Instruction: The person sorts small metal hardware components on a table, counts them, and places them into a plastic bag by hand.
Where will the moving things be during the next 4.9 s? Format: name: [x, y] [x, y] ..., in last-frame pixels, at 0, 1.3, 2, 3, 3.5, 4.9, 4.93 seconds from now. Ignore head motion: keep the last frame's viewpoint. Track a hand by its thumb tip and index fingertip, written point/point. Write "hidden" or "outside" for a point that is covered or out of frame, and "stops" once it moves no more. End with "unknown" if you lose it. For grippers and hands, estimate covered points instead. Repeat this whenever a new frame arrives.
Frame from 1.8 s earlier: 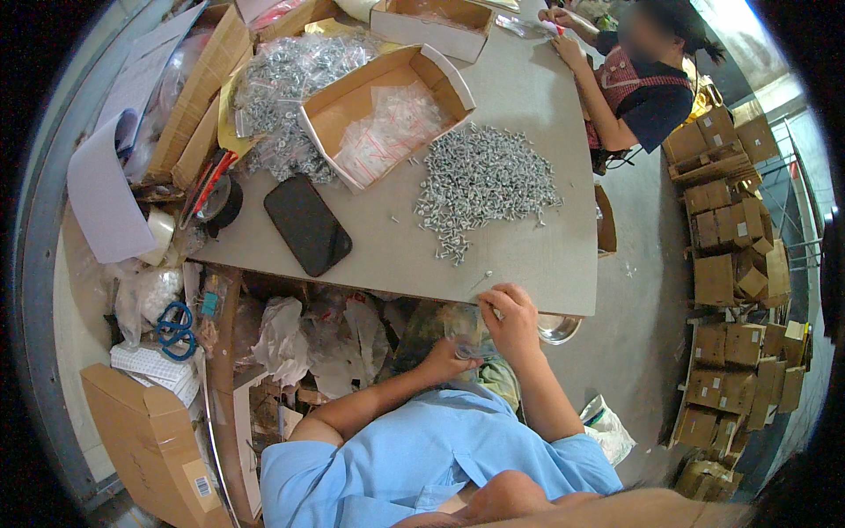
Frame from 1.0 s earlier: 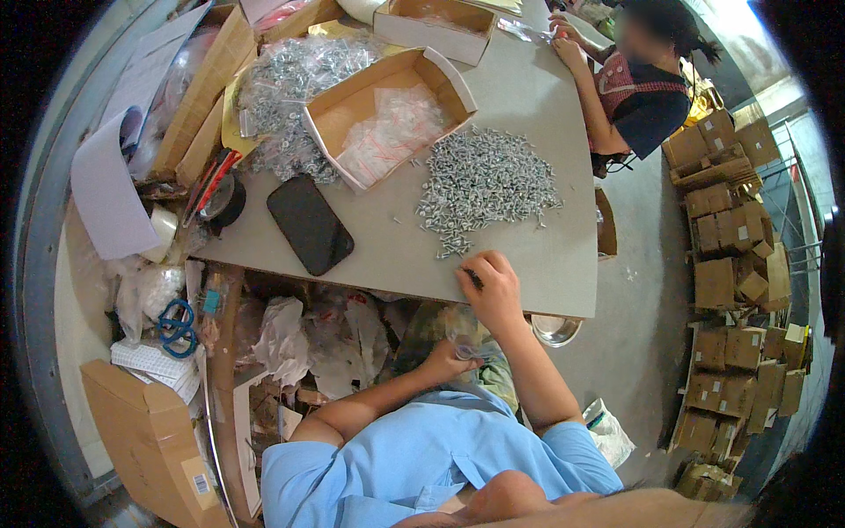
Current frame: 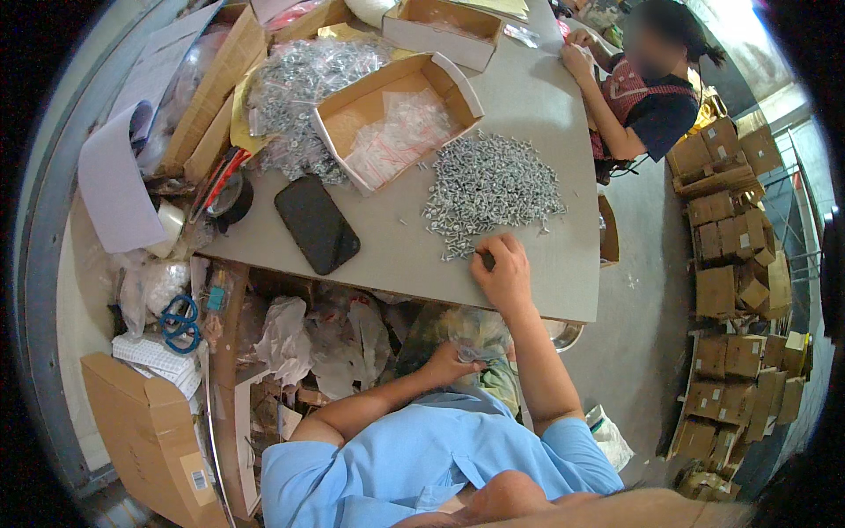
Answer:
small clear zip bag: [467, 359] [469, 359] [466, 359] [448, 360] [449, 342] hidden hidden
left hand: [483, 366]/[479, 359] [483, 366]/[477, 357] [482, 366]/[476, 355] [443, 373]/[448, 355] [443, 347]/[443, 329] [381, 133]/[375, 129] [382, 132]/[375, 127]
right hand: [478, 258]/[483, 249] [504, 267]/[505, 260] [468, 262]/[474, 249] [462, 342]/[462, 332] [454, 352]/[459, 344] [448, 265]/[464, 221] [454, 266]/[470, 223]

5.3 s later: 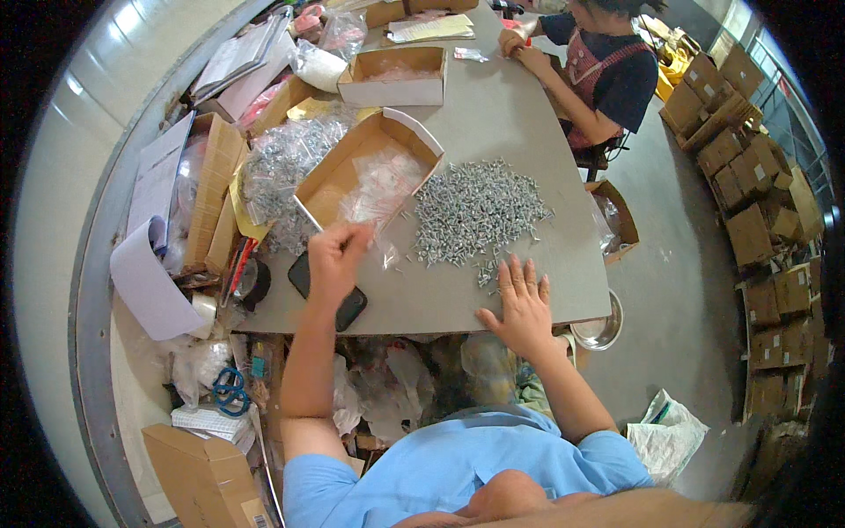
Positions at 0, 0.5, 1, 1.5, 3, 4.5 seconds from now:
small clear zip bag: [383, 247] [439, 380] [493, 379] stops
left hand: [367, 228]/[368, 235] [445, 381]/[436, 383] [504, 387]/[501, 373] [510, 381]/[502, 366] stops
right hand: [483, 309]/[504, 264] [495, 321]/[498, 284] [497, 298]/[497, 290] [496, 301]/[497, 295] [484, 300]/[488, 277] [480, 272]/[473, 256]

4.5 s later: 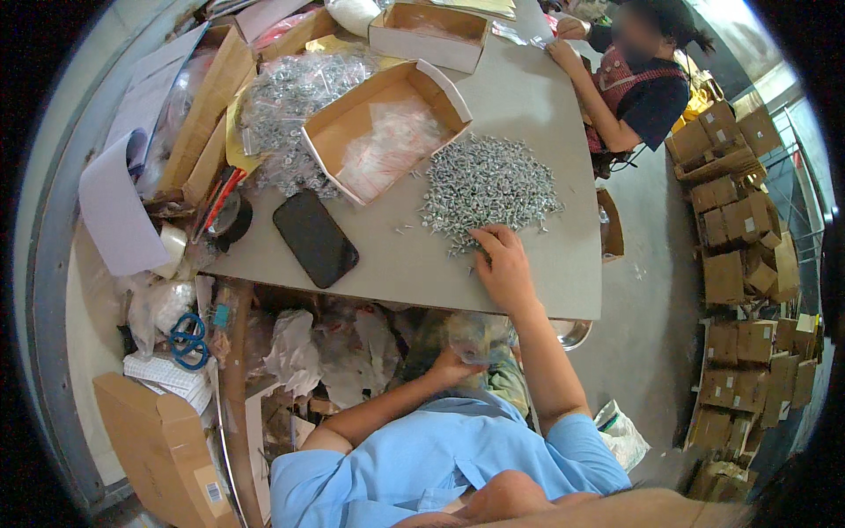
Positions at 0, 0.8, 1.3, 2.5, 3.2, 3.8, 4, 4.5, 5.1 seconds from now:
small clear zip bag: [469, 359] [471, 359] [472, 357] [471, 358] [469, 357] [467, 358] [466, 357] [458, 362] [444, 347]
left hand: [486, 368]/[480, 356] [486, 370]/[478, 359] [487, 368]/[484, 354] [486, 369]/[480, 358] [485, 367]/[476, 355] [483, 364]/[476, 352] [481, 364]/[476, 349] [465, 369]/[464, 351] [444, 353]/[444, 337]
right hand: [481, 251]/[478, 233] [490, 285]/[496, 263] [495, 275]/[496, 268] [473, 279]/[478, 270] [463, 272]/[468, 264] [478, 290]/[477, 282] [485, 325]/[481, 318] [471, 327]/[469, 319] [454, 359]/[458, 351]

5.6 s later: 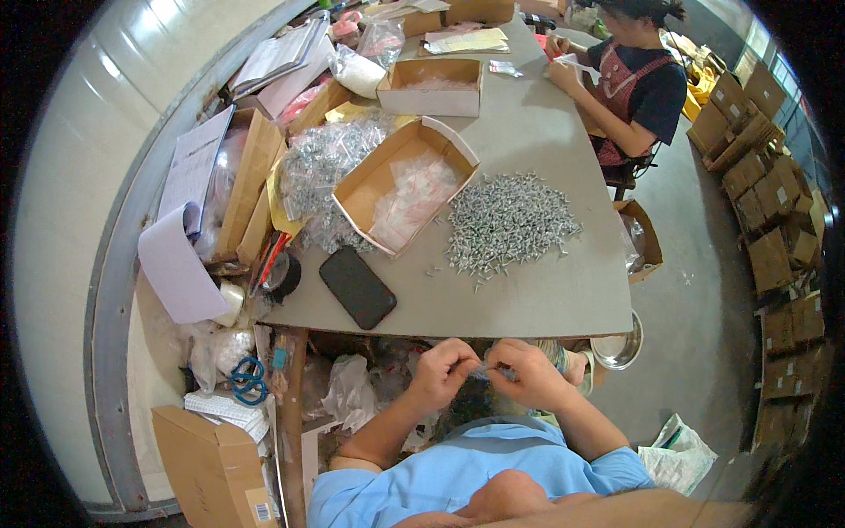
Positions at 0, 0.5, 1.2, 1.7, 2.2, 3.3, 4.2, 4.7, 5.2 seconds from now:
small clear zip bag: hidden hidden [399, 205] [442, 362] [470, 382] [511, 386] stops
left hand: [477, 361]/[471, 361] [404, 207]/[408, 202] [394, 198]/[394, 188] [446, 358]/[439, 363] [474, 388]/[471, 383] [527, 392]/[518, 385] [528, 397]/[520, 386] [529, 394]/[523, 382] [529, 394]/[524, 380]
right hand: [490, 376]/[493, 366] [522, 334]/[528, 331] [491, 281]/[504, 241] [518, 337]/[531, 292] [525, 328]/[532, 301] [521, 312]/[519, 292] [529, 341]/[526, 335] [520, 293]/[524, 278] [534, 340]/[533, 331]

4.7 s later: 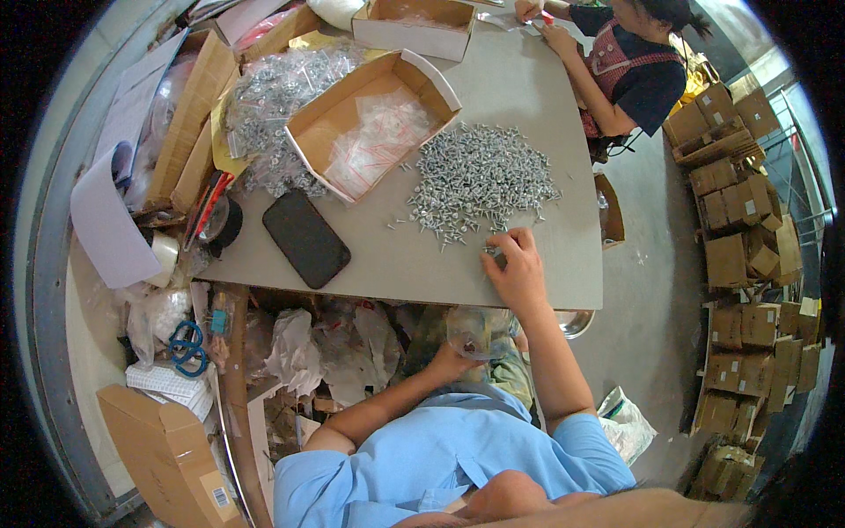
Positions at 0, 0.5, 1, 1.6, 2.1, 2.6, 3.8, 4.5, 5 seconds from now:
right hand: [488, 256]/[494, 240] [501, 309]/[500, 298] [507, 240]/[508, 226] [515, 264]/[517, 232] [506, 251]/[505, 237] [507, 254]/[508, 243] [513, 248]/[514, 239] [505, 298]/[507, 293] [510, 234]/[503, 221]

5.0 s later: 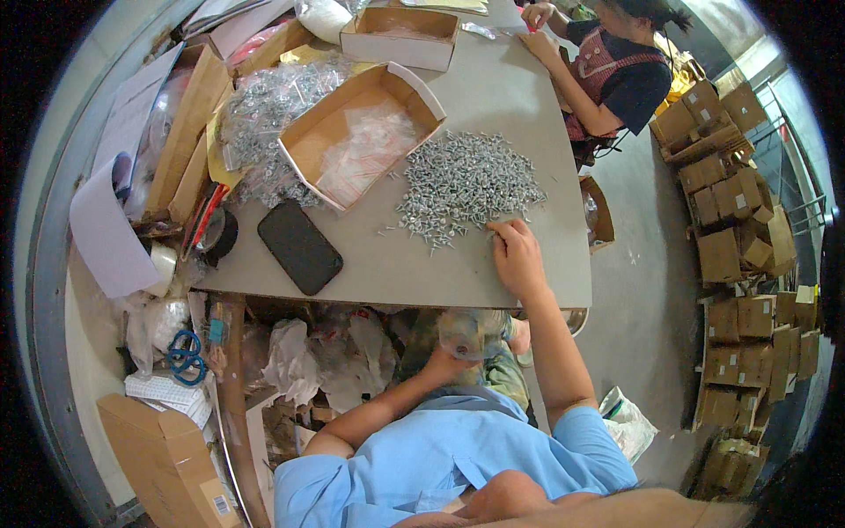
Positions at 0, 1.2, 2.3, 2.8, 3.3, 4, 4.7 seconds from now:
small clear zip bag: [461, 355] [462, 356] [449, 360] [432, 364] [449, 350] hidden hidden
left hand: [479, 363]/[469, 353] [480, 361]/[471, 352] [463, 366]/[454, 354] [446, 390]/[455, 342] [446, 344]/[443, 339] [355, 148]/[356, 138] [353, 145]/[343, 139]
right hand: [498, 237]/[492, 225] [472, 288]/[473, 262] [529, 292]/[534, 273] [449, 383]/[448, 372] [457, 354]/[462, 342] [492, 325]/[498, 322] [502, 333]/[509, 329]

